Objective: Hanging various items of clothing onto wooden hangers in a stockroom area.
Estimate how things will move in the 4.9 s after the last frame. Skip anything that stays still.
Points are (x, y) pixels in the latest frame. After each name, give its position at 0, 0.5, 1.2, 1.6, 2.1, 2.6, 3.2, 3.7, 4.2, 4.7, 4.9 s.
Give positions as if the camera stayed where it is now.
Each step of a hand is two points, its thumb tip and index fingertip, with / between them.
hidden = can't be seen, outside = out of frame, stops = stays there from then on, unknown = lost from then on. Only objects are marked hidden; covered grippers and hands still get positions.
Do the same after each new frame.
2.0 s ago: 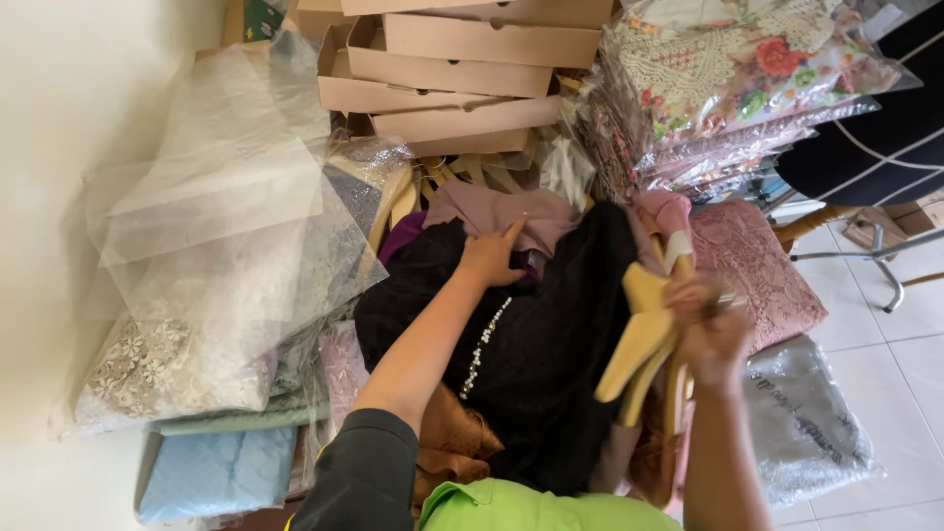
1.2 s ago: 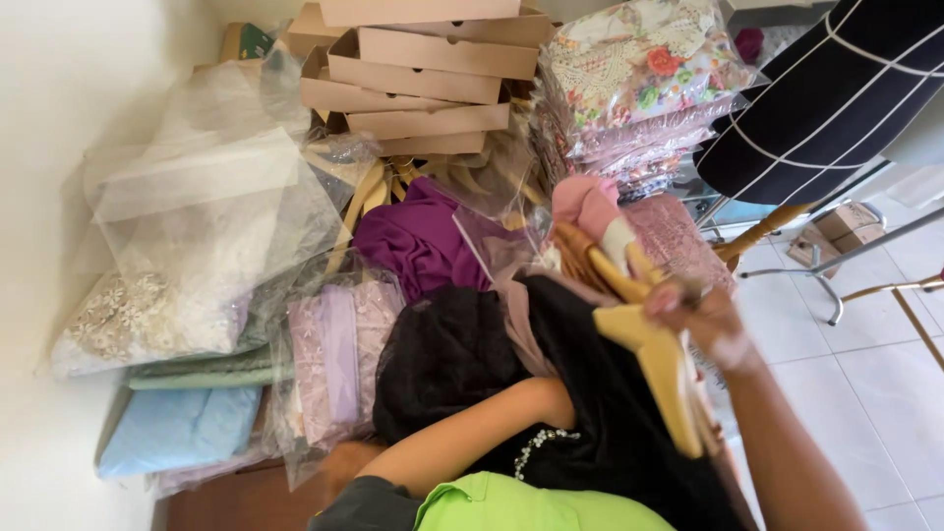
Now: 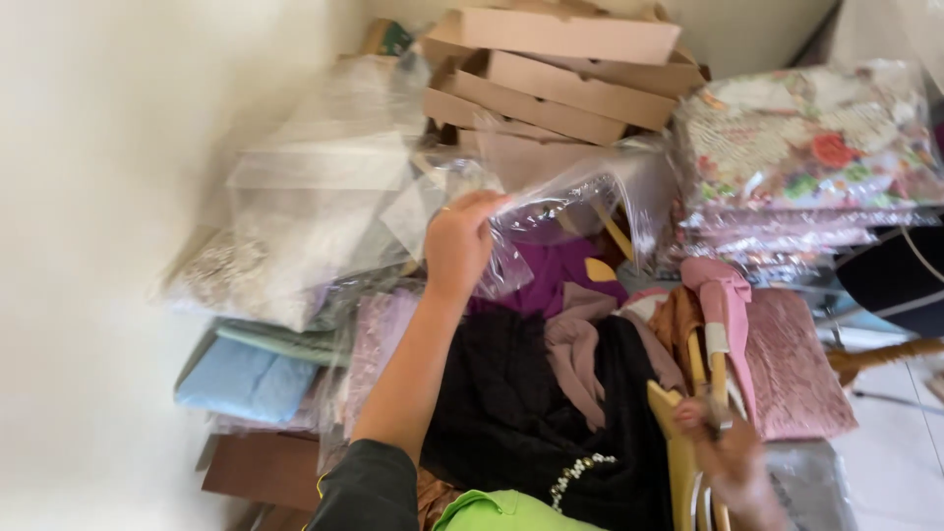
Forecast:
bunch of clothes on wooden hangers: (627, 391) (540, 344) (538, 324) (536, 337) (560, 370) (631, 366) (624, 359) (610, 385) (609, 423) (666, 433) (629, 481)
purple dress on wooden hanger: (553, 274) (553, 274) (553, 274) (553, 274) (553, 274) (553, 274) (504, 180) hidden hidden hidden outside
clear plastic bag: (568, 214) (323, 109) (319, 146) (334, 141) (325, 163) stops
left hand: (483, 223)/(505, 203) (249, 179)/(250, 151) (273, 209)/(276, 170) (325, 168)/(315, 147) (486, 212)/(487, 183) (597, 265)/(607, 251) (567, 213)/(567, 224) (528, 119)/(525, 136) (559, 234)/(540, 229) (546, 399)/(505, 379) (594, 426)/(572, 406)
right hand: (684, 417)/(679, 413) (478, 410)/(483, 404) (481, 380)/(490, 372) (485, 385)/(492, 378) (600, 356)/(600, 351) (712, 400)/(704, 402) (689, 397)/(684, 393) (666, 385)/(663, 380) (705, 376)/(695, 377) (747, 369)/(733, 364) (651, 391)/(634, 366)

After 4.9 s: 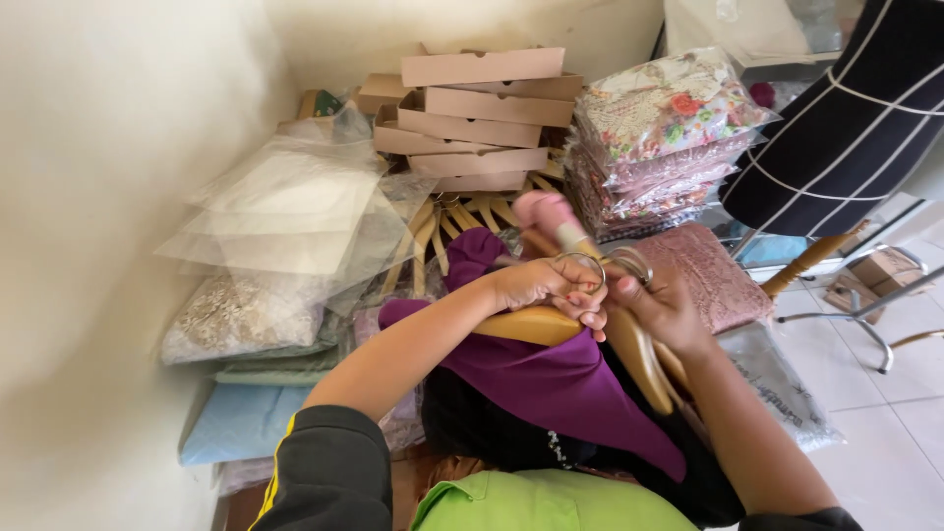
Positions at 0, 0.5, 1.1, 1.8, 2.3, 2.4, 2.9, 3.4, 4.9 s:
bunch of clothes on wooden hangers: (627, 361) (623, 331) (594, 346) (605, 315) (627, 304) (626, 301) (633, 311) (647, 309) (833, 399)
purple dress on wooden hanger: (538, 361) (522, 339) (515, 345) (525, 330) (531, 309) (528, 301) (541, 321) (561, 347) (747, 492)
left hand: (588, 306)/(567, 299) (534, 276)/(549, 255) (557, 298)/(553, 278) (481, 256)/(488, 244) (590, 316)/(590, 285) (618, 360)/(617, 330) (636, 446)/(635, 429) (515, 316)/(476, 252) (573, 524)/(590, 512)
right hand: (620, 283)/(602, 274) (651, 271)/(649, 273) (606, 274)/(593, 282) (636, 278)/(636, 302) (657, 247)/(651, 271) (655, 242)/(650, 269) (662, 235)/(654, 261) (751, 258)/(740, 312) outside

